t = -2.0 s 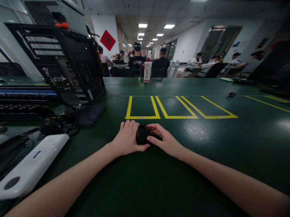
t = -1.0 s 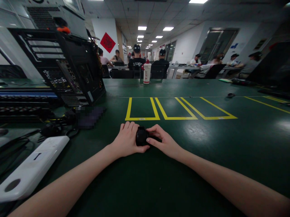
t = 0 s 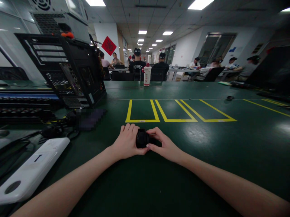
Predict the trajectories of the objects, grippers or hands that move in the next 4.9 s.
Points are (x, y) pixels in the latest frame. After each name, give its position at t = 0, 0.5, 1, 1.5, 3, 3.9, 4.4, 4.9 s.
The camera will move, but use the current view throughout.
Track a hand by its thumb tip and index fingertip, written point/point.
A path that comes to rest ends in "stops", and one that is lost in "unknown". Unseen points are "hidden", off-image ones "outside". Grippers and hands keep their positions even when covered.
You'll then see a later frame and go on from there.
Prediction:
left hand: (152, 149)/(144, 132) (152, 149)/(144, 132) (152, 148)/(144, 132) (152, 149)/(145, 132) (152, 148)/(144, 132) (152, 149)/(144, 132) (152, 148)/(145, 124) (152, 147)/(144, 117)

